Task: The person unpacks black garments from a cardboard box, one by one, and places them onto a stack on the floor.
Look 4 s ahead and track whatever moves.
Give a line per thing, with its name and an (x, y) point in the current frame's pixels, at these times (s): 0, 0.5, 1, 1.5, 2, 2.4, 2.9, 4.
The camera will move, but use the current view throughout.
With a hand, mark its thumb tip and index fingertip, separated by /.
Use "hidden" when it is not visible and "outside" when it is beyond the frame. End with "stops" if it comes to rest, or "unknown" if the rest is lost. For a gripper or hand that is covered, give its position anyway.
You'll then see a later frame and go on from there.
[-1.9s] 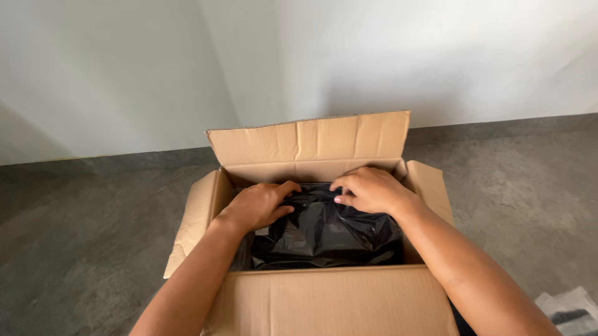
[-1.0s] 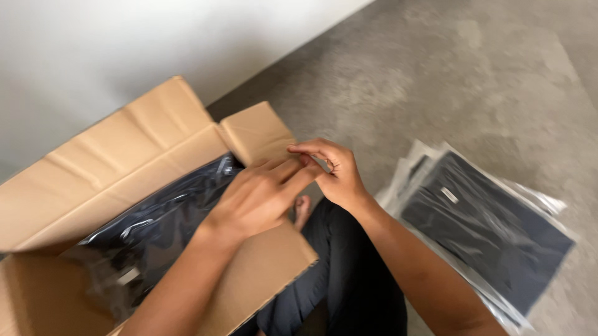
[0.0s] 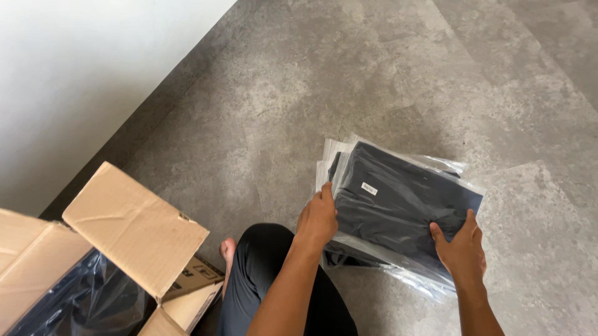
navy garment in clear plastic bag: (404, 207) (406, 213) (407, 214) (407, 228) (411, 236) (432, 230) (359, 226) outside
left hand: (332, 214)/(327, 183) (334, 213)/(330, 192) (331, 214)/(326, 187) (345, 208)/(339, 191) (348, 212)/(357, 191) (367, 197)/(380, 174) (238, 226)/(285, 167) outside
right hand: (433, 223)/(475, 212) (463, 228)/(479, 234) (474, 225)/(469, 221) (477, 228)/(462, 220) (474, 241)/(466, 231) (489, 235)/(480, 222) (431, 202)/(422, 183) (33, 325)/outside

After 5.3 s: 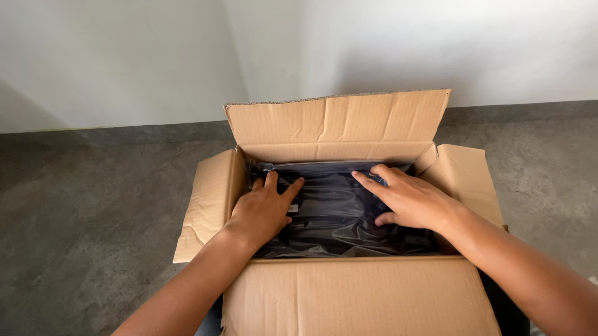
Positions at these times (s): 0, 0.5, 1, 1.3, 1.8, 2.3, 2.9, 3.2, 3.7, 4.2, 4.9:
navy garment in clear plastic bag: (336, 210) (331, 217) (335, 214) (334, 212) (324, 203) (335, 174) stops
left hand: (286, 219)/(297, 179) (287, 232)/(301, 191) (287, 214)/(295, 195) (280, 210)/(295, 195) (288, 232)/(298, 195) (419, 192)/(418, 186) outside outside/(584, 306) outside/(556, 333) outside/(585, 333) outside/(597, 334)
right hand: (379, 224)/(359, 176) (388, 248)/(348, 187) (361, 195)/(355, 180) (367, 206)/(360, 195) (393, 210)/(397, 194) (508, 207)/(507, 189) outside outside outside outside outside

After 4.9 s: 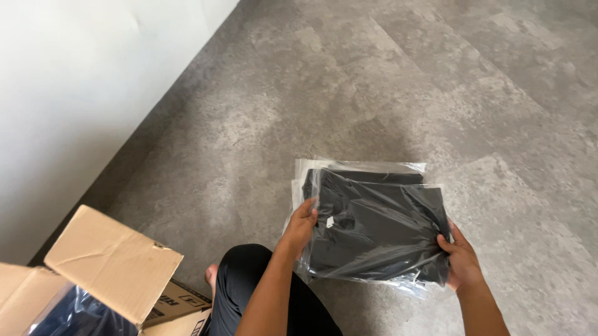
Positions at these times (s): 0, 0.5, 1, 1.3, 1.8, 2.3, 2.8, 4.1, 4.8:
black garment in clear plastic bag: (376, 230) (373, 227) (245, 250) outside outside outside outside outside outside
left hand: (316, 210)/(316, 198) (312, 190)/(313, 174) (171, 213)/(179, 186) outside outside outside outside outside outside
right hand: (438, 237)/(442, 216) (433, 224)/(437, 200) (356, 195)/(360, 165) (243, 199)/(235, 157) outside outside outside outside outside

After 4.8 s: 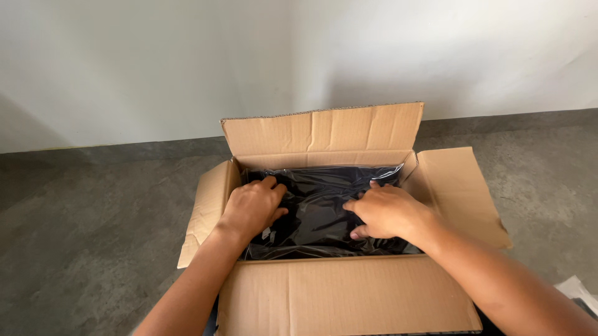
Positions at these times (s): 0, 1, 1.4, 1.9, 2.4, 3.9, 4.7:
black garment in clear plastic bag: (322, 213) (344, 220) (489, 232) stops
black garment in clear plastic bag: (584, 310) (584, 310) (584, 310) (584, 310) (584, 310) outside outside
left hand: (282, 212)/(281, 191) (366, 179)/(365, 176) (376, 178)/(387, 168) (570, 263)/outside outside/(591, 322) outside outside
right hand: (353, 239)/(349, 207) (375, 195)/(372, 185) (380, 208)/(374, 188) (554, 260)/(534, 244) outside outside outside

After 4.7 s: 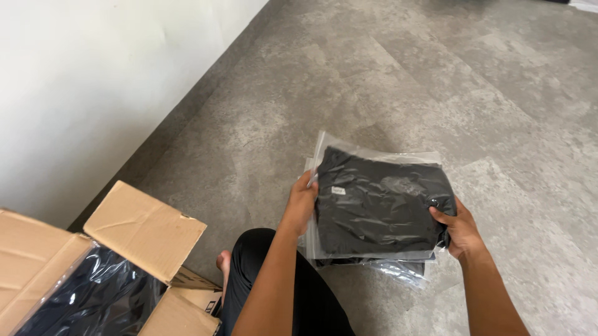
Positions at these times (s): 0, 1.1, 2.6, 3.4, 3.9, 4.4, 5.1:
black garment in clear plastic bag: (381, 205) outside outside outside outside outside (101, 331)
left hand: (314, 183)/(319, 170) outside outside outside outside outside outside
right hand: (426, 209)/(437, 191) (71, 294)/(43, 244) (144, 306)/(98, 299) outside outside outside outside

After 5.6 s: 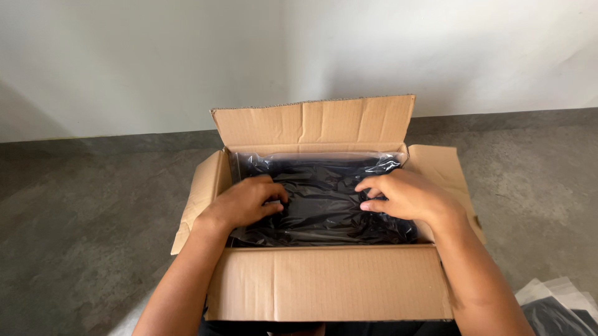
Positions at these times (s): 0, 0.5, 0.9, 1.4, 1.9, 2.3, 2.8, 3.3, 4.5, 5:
black garment in clear plastic bag: (320, 201) (313, 186) (313, 186) (313, 186) (313, 186) (313, 186) (313, 186) (313, 186) (313, 186) hidden
creased navy garment in clear plastic bag: (556, 319) (556, 319) (556, 319) (556, 319) (556, 319) outside outside outside outside (359, 192)
left hand: (281, 209)/(284, 202) (285, 205)/(292, 194) (454, 258)/(463, 258) outside outside/(535, 315) (523, 335)/(504, 311) outside outside (501, 201)/(545, 162) (264, 189)/(259, 133)
right hand: (367, 208)/(363, 195) (390, 224)/(378, 188) (508, 270)/(503, 241) outside outside outside outside outside outside (468, 209)/(470, 156)

